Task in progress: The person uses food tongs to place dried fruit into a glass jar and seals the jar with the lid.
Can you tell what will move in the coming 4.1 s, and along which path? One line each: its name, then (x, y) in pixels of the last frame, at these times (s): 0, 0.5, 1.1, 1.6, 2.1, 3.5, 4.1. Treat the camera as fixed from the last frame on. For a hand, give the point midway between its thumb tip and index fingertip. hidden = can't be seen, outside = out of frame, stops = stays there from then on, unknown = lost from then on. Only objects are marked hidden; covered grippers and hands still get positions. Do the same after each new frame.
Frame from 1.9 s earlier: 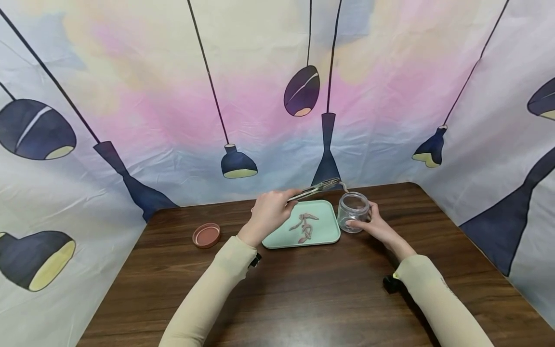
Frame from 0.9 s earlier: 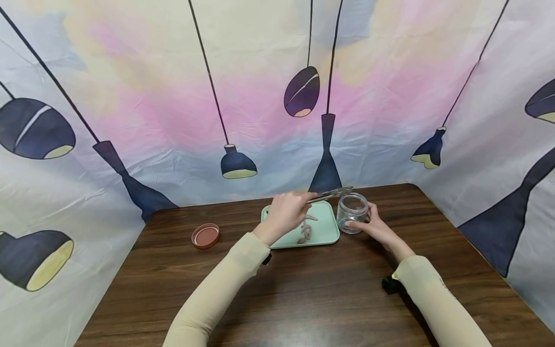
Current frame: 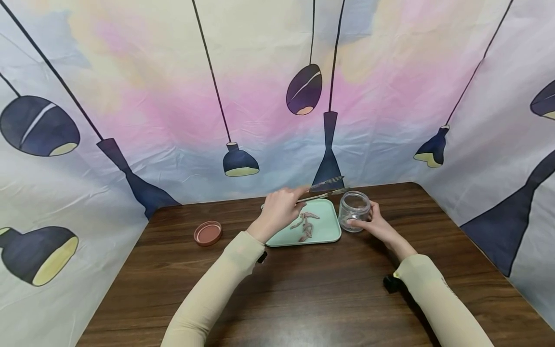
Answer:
metal food tongs: (317, 191) (310, 193) (296, 202) (288, 211) (280, 216) (277, 225) (277, 226)
left hand: (302, 196) (293, 197) (282, 207) (277, 217) (269, 221) (262, 230) (263, 233)

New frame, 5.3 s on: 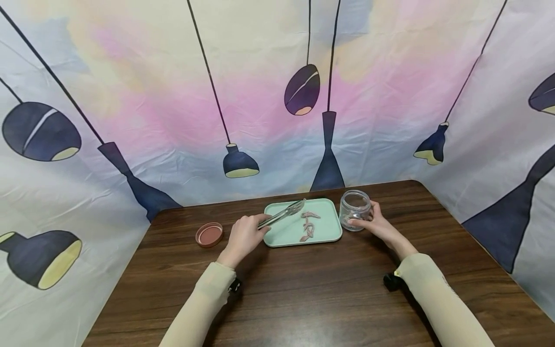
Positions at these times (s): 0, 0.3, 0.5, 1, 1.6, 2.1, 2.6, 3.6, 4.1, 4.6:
metal food tongs: (280, 215) (285, 210) (287, 208) (291, 212) (294, 220) (294, 220) (294, 218) (291, 213) (291, 206) (295, 198)
curved dried fruit strip: (301, 205) (306, 214) (306, 214) (306, 214) (306, 214) (306, 214) (308, 213) (312, 210) (317, 204) (323, 195)
left hand: (265, 224) (270, 218) (273, 215) (277, 220) (282, 225) (283, 225) (281, 224) (279, 219) (279, 212) (283, 204)

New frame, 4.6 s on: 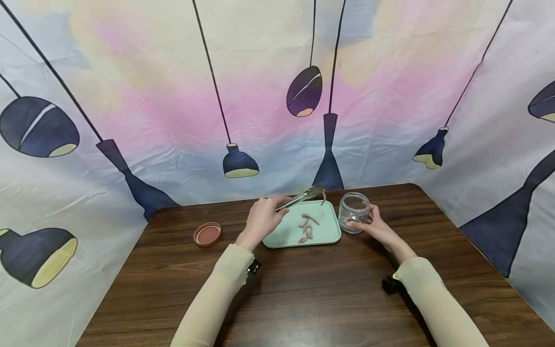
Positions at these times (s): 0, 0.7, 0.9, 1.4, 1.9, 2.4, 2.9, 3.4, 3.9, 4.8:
metal food tongs: (295, 200) (306, 180) (312, 178) (322, 181) (323, 188) (326, 191) (325, 192) (310, 190) (289, 193) (282, 203)
curved dried fruit strip: (323, 197) (335, 178) (339, 176) (351, 179) (352, 187) (354, 193) hidden hidden hidden hidden
left hand: (283, 205) (293, 186) (297, 184) (307, 188) (309, 194) (311, 197) (310, 199) (295, 197) (276, 198) (268, 208)

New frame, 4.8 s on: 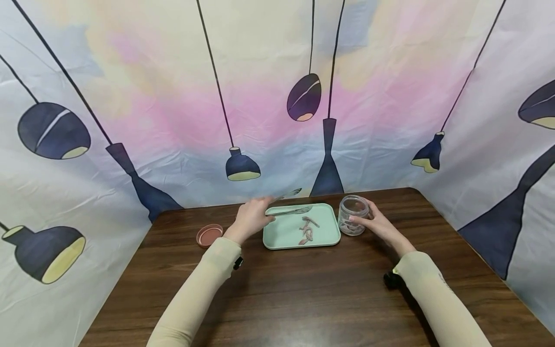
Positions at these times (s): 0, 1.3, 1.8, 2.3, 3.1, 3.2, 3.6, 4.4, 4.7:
metal food tongs: (283, 204) (286, 210) (285, 212) (283, 206) (283, 187) (284, 186) (292, 179) (314, 182) (321, 187)
long dried fruit strip: (311, 221) (310, 213) (310, 209) (307, 202) (311, 179) (314, 177) (325, 171) (344, 181) (350, 185)
left hand: (269, 209) (273, 216) (273, 218) (270, 214) (269, 193) (270, 191) (276, 185) (293, 187) (300, 191)

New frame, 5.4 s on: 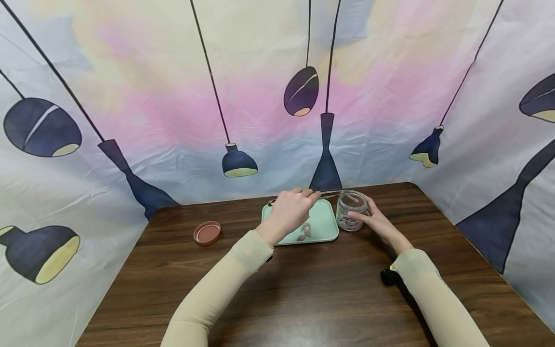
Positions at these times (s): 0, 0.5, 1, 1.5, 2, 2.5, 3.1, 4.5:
metal food tongs: (328, 194) (331, 198) (332, 201) (334, 202) (334, 201) (329, 197) (304, 185) (282, 210)
left hand: (306, 199) (311, 201) (313, 203) (317, 203) (323, 202) (316, 200) (289, 190) (267, 215)

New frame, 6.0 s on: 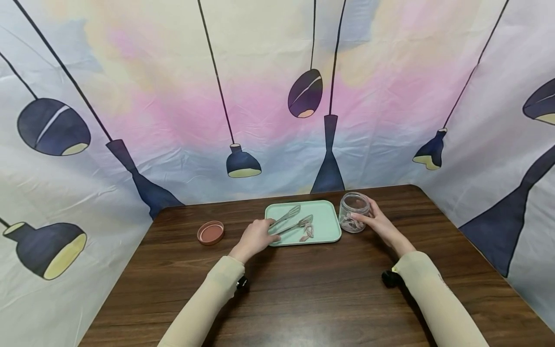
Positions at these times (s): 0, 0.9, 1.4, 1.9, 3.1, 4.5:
metal food tongs: (285, 224) (288, 225) (288, 225) (284, 202) (323, 181) (333, 202)
short dried fruit strip: (305, 221) (305, 219) (305, 218) (302, 193) (343, 170) (354, 194)
left hand: (272, 230) (274, 233) (274, 232) (270, 211) (309, 190) (319, 210)

